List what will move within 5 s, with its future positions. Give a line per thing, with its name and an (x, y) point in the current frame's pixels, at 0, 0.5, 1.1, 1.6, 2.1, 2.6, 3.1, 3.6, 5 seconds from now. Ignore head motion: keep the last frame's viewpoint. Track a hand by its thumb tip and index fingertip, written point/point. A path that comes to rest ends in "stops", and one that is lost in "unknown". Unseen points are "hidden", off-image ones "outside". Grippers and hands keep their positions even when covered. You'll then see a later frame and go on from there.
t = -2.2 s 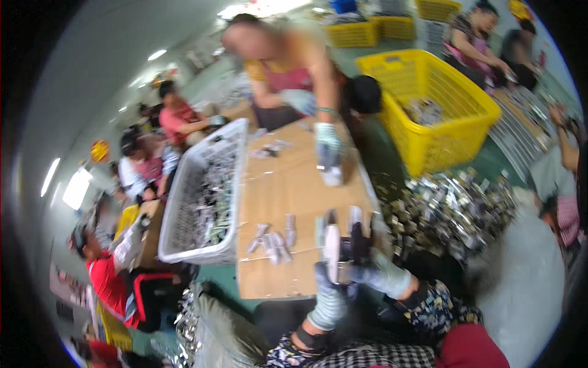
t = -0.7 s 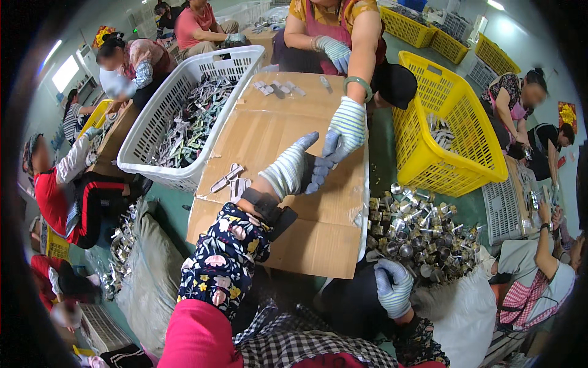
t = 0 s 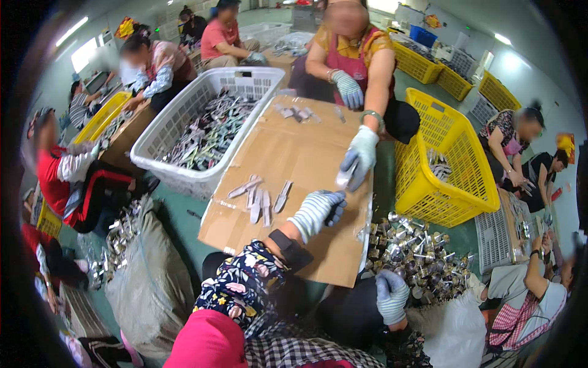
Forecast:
light grey plastic handle: hidden hidden hidden hidden hidden (295, 198) (293, 215) (236, 199) hidden
black plastic handle: (297, 115) (297, 115) (297, 115) (297, 118) (287, 187) (275, 203) stops
light grey plastic handle: hidden hidden hidden hidden (288, 178) (282, 200) stops
left hand: (344, 194)/(343, 204) (328, 280)/(328, 286) (335, 286)/(337, 283) (331, 289)/(331, 283) (338, 286)/(340, 283) (336, 278)/(336, 286) (334, 277)/(333, 286) (310, 281)/(319, 277) (333, 279)/(334, 287)
right hand: (381, 279)/(381, 275) (321, 256)/(326, 243) (304, 149)/(317, 134) (299, 124)/(306, 113) (294, 189)/(299, 184) (306, 203)/(315, 195) (305, 206)/(308, 200) (255, 198)/(254, 189) (441, 248)/(438, 237)

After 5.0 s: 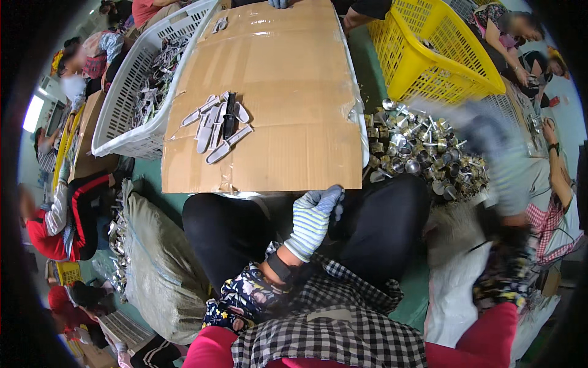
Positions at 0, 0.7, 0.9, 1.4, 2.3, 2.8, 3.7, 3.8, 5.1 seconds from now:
light grey plastic handle: (229, 144) (229, 144) (229, 144) (229, 144) (229, 144) (229, 144) hidden hidden (365, 117)
left hand: (337, 188)/(342, 199) (346, 192)/(349, 198) (344, 189)/(349, 200) (346, 191)/(348, 200) (347, 185)/(352, 196) (356, 187)/(360, 185) (343, 185)/(343, 185) (336, 192)/(338, 191) (345, 188)/(349, 199)
right hand: (477, 120)/(467, 106) (384, 150)/(377, 147) (383, 150)/(377, 150) (382, 154)/(379, 153) (364, 161)/(354, 152) (269, 183)/(247, 146) (295, 133)/(305, 130) (285, 136)/(294, 134) (373, 123)/(375, 111)

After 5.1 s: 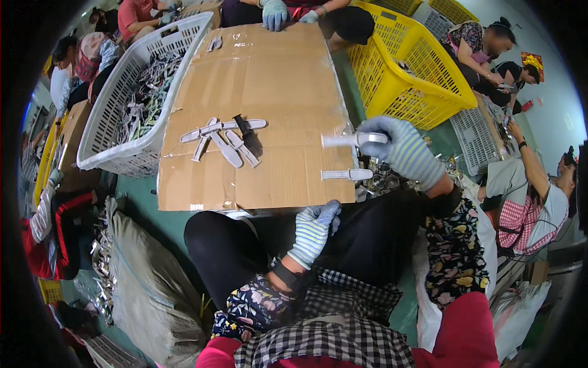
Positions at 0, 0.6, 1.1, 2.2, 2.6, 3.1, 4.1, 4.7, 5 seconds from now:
light grey plastic handle: (355, 140) (350, 153) (346, 157) stops
light grey plastic handle: (242, 147) (242, 147) (242, 147) (242, 147) (242, 147) (238, 166) (369, 134) (342, 141) (341, 143)
left hand: (336, 203)/(339, 213) (334, 206)/(338, 217) (334, 206)/(338, 216) (333, 206)/(339, 208) (319, 197)/(329, 187) (321, 205)/(333, 195) (336, 206)/(339, 215) stops
right hand: (362, 145)/(362, 134) (357, 154)/(356, 151) (352, 157)/(352, 155) (274, 171)/(272, 150) (264, 169)/(271, 158) (259, 171)/(263, 155) (378, 141)/(376, 134) (349, 140)/(348, 137) (348, 143)/(348, 140)

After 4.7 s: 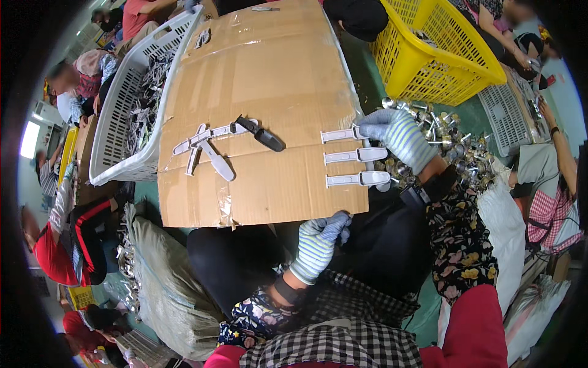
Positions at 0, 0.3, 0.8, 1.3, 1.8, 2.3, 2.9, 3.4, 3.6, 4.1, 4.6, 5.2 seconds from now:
black plastic handle: (260, 133) (260, 133) (260, 133) (256, 130) (355, 106) (346, 115) stops
light grey plastic handle: (234, 128) (234, 128) (234, 128) (234, 128) (234, 128) (234, 128) (234, 128) (234, 128) (239, 133) (252, 149) (347, 92) (344, 101)
left hand: (343, 215)/(348, 225) (343, 215)/(348, 223) (344, 211)/(350, 221) (331, 212)/(341, 202) (342, 214)/(349, 222) (342, 217)/(347, 225) (343, 215)/(347, 224) (344, 211)/(347, 209) (346, 217)/(345, 196) (343, 214)/(349, 223) (344, 221)/(349, 223) (345, 225)/(348, 224)
right hand: (360, 131)/(359, 126) (360, 133)/(360, 128) (367, 127)/(370, 117) (279, 136)/(287, 133) (368, 108)/(366, 103) (358, 114)/(356, 110) (356, 113)/(358, 110) (256, 159)/(254, 143) (241, 145)/(243, 140) (266, 143)/(269, 135) (358, 91)/(357, 89) (353, 97)/(354, 96)

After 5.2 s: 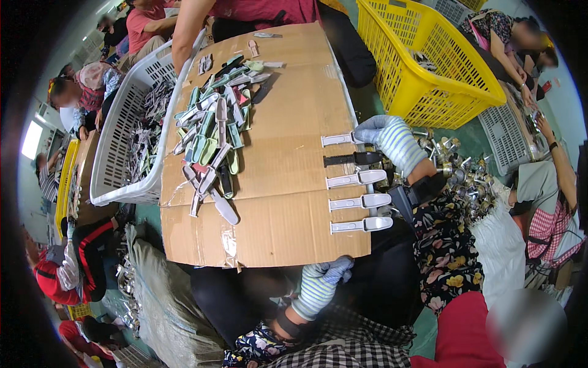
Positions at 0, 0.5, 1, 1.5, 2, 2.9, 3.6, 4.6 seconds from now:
light grey plastic handle: (219, 159) (219, 159) (219, 159) (297, 123) (382, 95) (344, 120) (342, 120) (339, 115)
left hand: (347, 264)/(350, 263) (348, 261)/(351, 259) (357, 251)/(361, 249) (347, 253)/(351, 256) (347, 256)/(353, 261) (347, 266)/(349, 263) (344, 261)/(348, 264) (346, 258)/(349, 259)
right hand: (357, 135)/(358, 133) (357, 135)/(361, 132) (268, 176)/(258, 158) (236, 198)/(230, 190) (399, 97)/(394, 88) (353, 116)/(353, 113) (351, 118)/(351, 115) (351, 108)/(352, 103)

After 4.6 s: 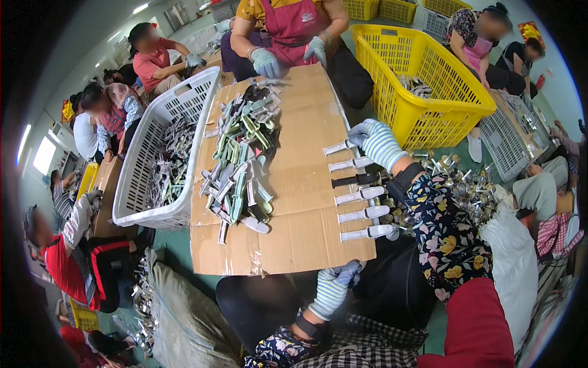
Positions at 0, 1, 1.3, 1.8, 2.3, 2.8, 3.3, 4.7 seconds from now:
left hand: (356, 266)/(359, 267) (356, 267)/(360, 266) (355, 267)/(360, 268) (357, 266)/(361, 270) (351, 257)/(357, 262) (354, 264)/(353, 254) (343, 261)/(343, 266) (357, 259)/(363, 269)
right hand: (353, 140)/(353, 135) (354, 148)/(354, 145) (354, 139)/(361, 131) (329, 191)/(339, 148) (345, 214)/(354, 156) (372, 243)/(383, 183) (429, 269)/(437, 259) (406, 236)/(415, 201)

